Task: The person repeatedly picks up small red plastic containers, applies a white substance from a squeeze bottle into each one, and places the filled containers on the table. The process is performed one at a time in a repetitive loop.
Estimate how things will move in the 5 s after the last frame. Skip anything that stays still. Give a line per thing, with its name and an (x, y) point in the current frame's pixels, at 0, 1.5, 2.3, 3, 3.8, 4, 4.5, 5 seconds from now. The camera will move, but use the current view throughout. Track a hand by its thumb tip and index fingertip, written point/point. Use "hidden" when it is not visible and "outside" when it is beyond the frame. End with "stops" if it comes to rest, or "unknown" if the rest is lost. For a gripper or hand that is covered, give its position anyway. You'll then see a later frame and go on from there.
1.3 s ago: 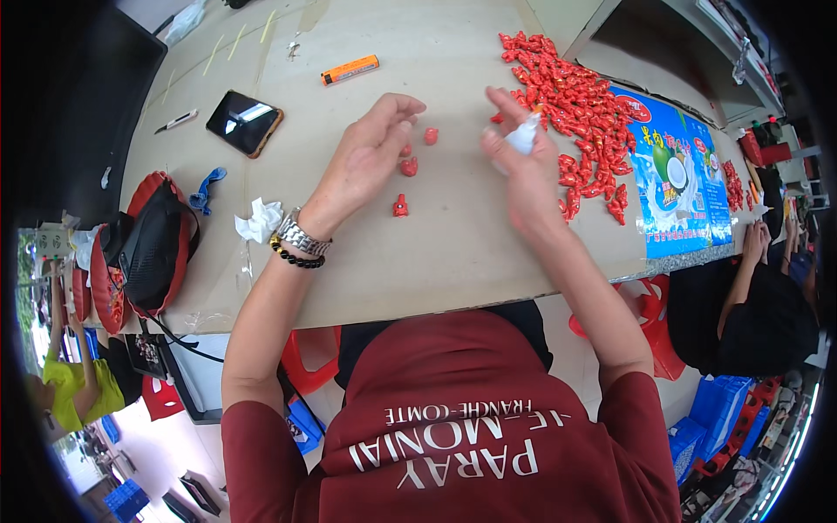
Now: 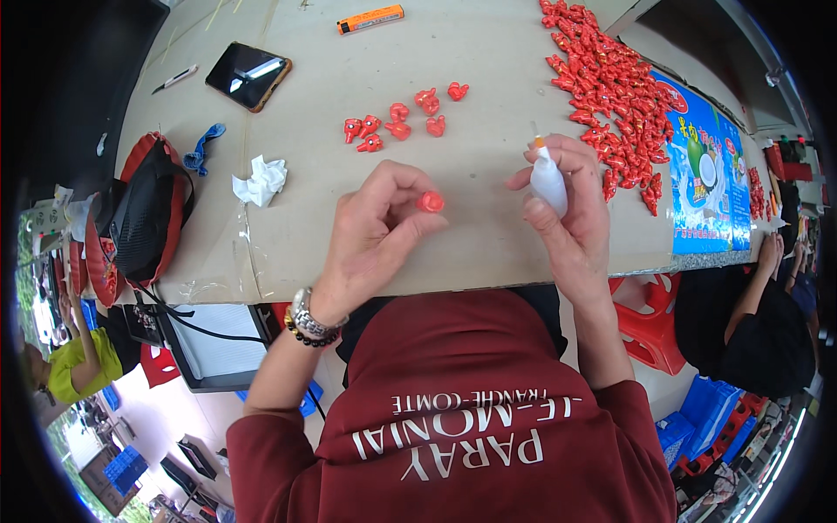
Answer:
white squeeze glue bottle: (548, 182) (525, 222) (524, 227) (517, 230) (555, 194) (559, 136) (485, 81) (539, 131)
small red plastic piece: (430, 201) (433, 203) (425, 203) (416, 204) (409, 204) (409, 211) (407, 227) (419, 192)
small red plastic piece with gold marks: (456, 90) (456, 90) (456, 90) (456, 90) (456, 90) (456, 90) (458, 90) (477, 143)
left hand: (445, 220)/(432, 194) (433, 204)/(441, 189) (432, 215)/(420, 191) (423, 211)/(403, 192) (417, 211)/(398, 191) (415, 225)/(398, 203) (410, 237)/(401, 223) (408, 202)/(414, 188)
right hand: (527, 197)/(537, 152) (525, 237)/(546, 219) (523, 242)/(546, 224) (516, 247)/(537, 229) (536, 209)/(565, 164) (522, 149)/(541, 114) (470, 93)/(473, 81) (480, 152)/(488, 137)

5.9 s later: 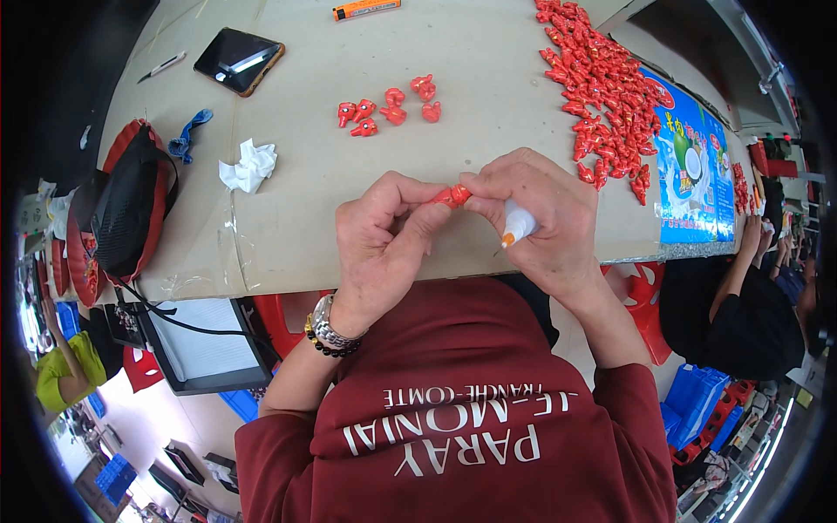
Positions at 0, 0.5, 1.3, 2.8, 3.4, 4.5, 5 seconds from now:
white squeeze glue bottle: (519, 221) (523, 224) (507, 230) (529, 243) (553, 215) (561, 177) (541, 207)
small red plastic piece: (445, 196) (450, 202) (452, 209) (462, 222) (477, 191) (539, 140) (539, 140)
small red plastic piece with gold marks: (460, 195) (463, 200) (463, 208) (477, 225) (497, 193) (552, 137) (552, 137)
small red plastic piece: (394, 115) (394, 115) (394, 115) (394, 115) (394, 115) (428, 163) (433, 188)
left hand: (440, 202)/(441, 198) (442, 208)/(444, 205) (442, 213)/(447, 214) (443, 220)/(455, 209) (453, 203)/(447, 177) (441, 173)/(427, 156) (424, 189)/(445, 179)
right hand: (483, 199)/(480, 183) (472, 208)/(475, 191) (465, 214)/(468, 202) (473, 237)/(482, 217) (502, 202)/(505, 187) (548, 190)/(561, 144) (534, 221)/(559, 196)

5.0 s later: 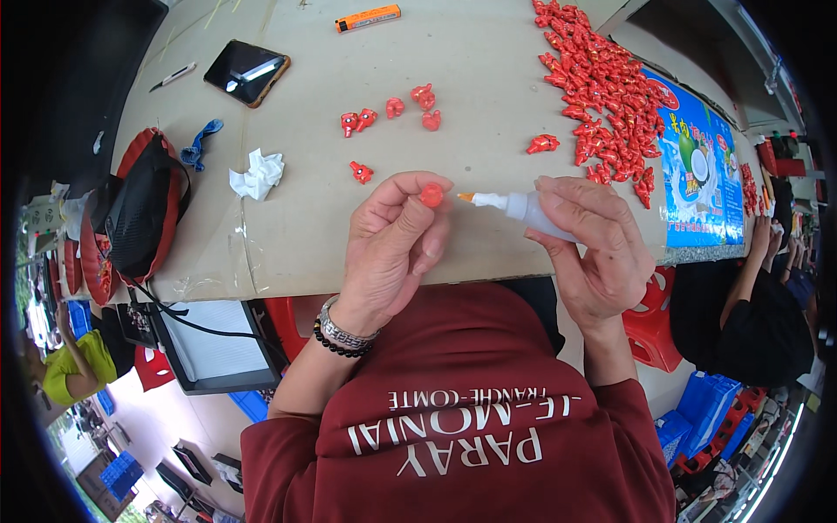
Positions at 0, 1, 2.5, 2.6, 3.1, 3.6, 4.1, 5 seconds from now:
white squeeze glue bottle: (536, 212) (525, 212) (523, 214) (523, 212) (518, 218) (513, 221) (525, 115) (514, 160)
small red plastic piece: (432, 195) (434, 198) (428, 197) (428, 197) (424, 198) (425, 199) (402, 203) (408, 199)
small red plastic piece with gold marks: (432, 120) (432, 120) (432, 120) (432, 120) (432, 120) (432, 120) (432, 120) (450, 166)
left hand: (422, 196)/(444, 186) (431, 203)/(434, 186) (425, 202)/(427, 183) (425, 201)/(428, 183) (425, 197)/(422, 181) (421, 196)/(421, 182) (397, 205)/(400, 191) (399, 201)/(406, 189)
right hand: (531, 226)/(553, 200) (527, 222)/(540, 200) (538, 226)/(536, 205) (537, 225)/(536, 204) (518, 229)/(532, 208) (513, 233)/(528, 208) (484, 135)/(485, 108) (463, 169)/(457, 152)

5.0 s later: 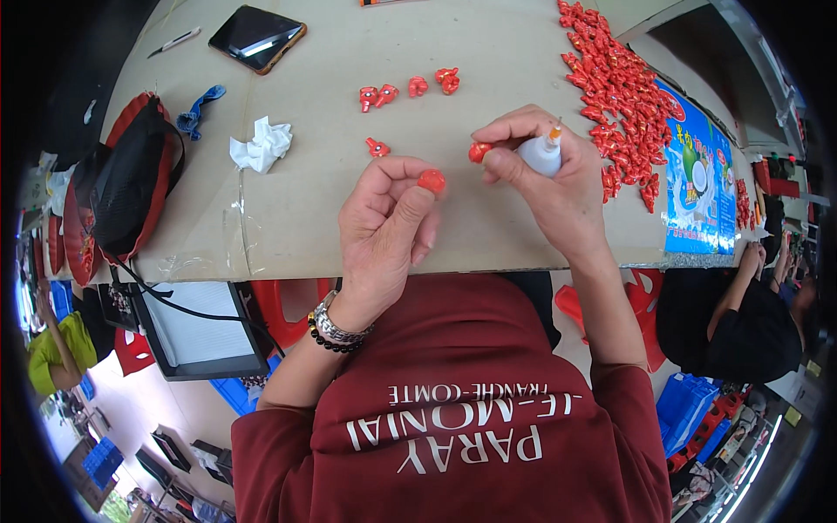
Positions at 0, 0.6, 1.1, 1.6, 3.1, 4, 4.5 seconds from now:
white squeeze glue bottle: (541, 153) (552, 177) (557, 225) (543, 253) (538, 216) (556, 234) (563, 234)
small red plastic piece: (432, 182) (457, 184) (468, 190) (470, 202) (482, 211) (492, 209) (495, 204)
small red plastic piece with gold marks: (480, 152) (488, 176) (489, 189) (486, 203) (492, 211) (513, 211) (518, 206)
left hand: (422, 183)/(427, 171) (445, 185)/(446, 174) (451, 189)/(466, 186) (461, 203)/(467, 201) (469, 213)/(471, 209) (477, 212)/(479, 208) (488, 213)/(487, 201)
right hand: (489, 156)/(485, 138) (496, 181)/(496, 162) (493, 200)/(504, 193) (496, 229)/(498, 211) (487, 214)/(502, 209) (501, 223)/(514, 200) (508, 218)/(521, 203)

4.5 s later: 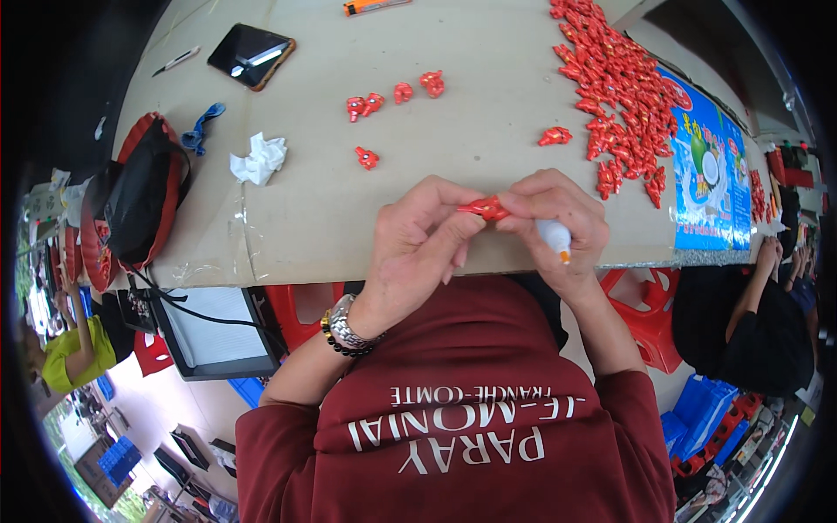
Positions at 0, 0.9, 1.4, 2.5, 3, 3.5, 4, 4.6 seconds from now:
white squeeze glue bottle: (553, 234) (609, 188) (592, 194) (553, 204) (541, 207) (537, 204) stops
small red plastic piece: (477, 207) (544, 168) stops
small red plastic piece with gold marks: (496, 208) (554, 158) stops
small red plastic piece with painted eyes: (354, 107) (355, 106) (337, 110) (445, 192) (446, 193) (447, 193) (441, 190) (436, 194)
small red plastic piece: (373, 102) (376, 106) (374, 120) stops
left hand: (475, 216)/(475, 203) (371, 112)/(356, 86) (354, 118)/(338, 98) (448, 201)/(448, 178) (446, 199)/(454, 180) (448, 197)/(455, 180) (446, 200)/(439, 178) (441, 203)/(431, 180)
right hand: (496, 220)/(507, 204) (570, 180)/(577, 152) (547, 204)/(563, 157) (547, 225)/(574, 200) (545, 220)/(561, 202) (539, 221)/(555, 202) (535, 226)/(556, 212) (533, 225)/(550, 209)

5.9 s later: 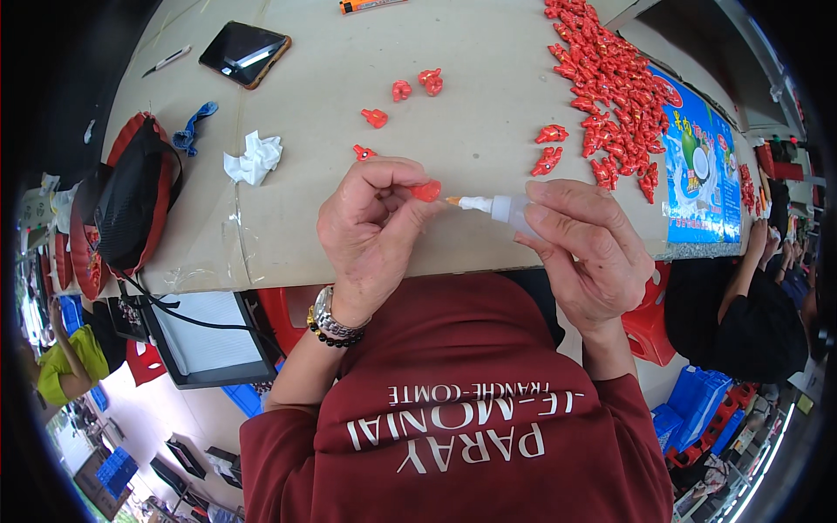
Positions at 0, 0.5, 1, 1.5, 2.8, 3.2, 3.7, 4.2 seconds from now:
white squeeze glue bottle: (521, 214) (521, 214) (533, 199) (499, 76) (548, 154) (555, 155) (564, 202) (564, 225)
small red plastic piece with painted eyes: (426, 191) (424, 190) (421, 190) (387, 204) (458, 181) (457, 182) (466, 197) (473, 208)
small red plastic piece with gold marks: (433, 85) (433, 85) (433, 85) (433, 85) (479, 173) (487, 168) (489, 189) (488, 204)
left hand: (423, 196)/(417, 174) (424, 195)/(414, 173) (425, 197)/(408, 176) (396, 214)/(381, 194) (448, 191)/(449, 183) (447, 186)/(450, 179) (450, 193)/(459, 199) (459, 203)/(462, 214)
right hand: (525, 230)/(537, 213) (521, 232)/(539, 214) (532, 213)/(550, 183) (470, 92)/(473, 67) (489, 164)/(494, 157) (498, 166)/(504, 157) (507, 195)/(522, 198) (511, 208)/(524, 219)

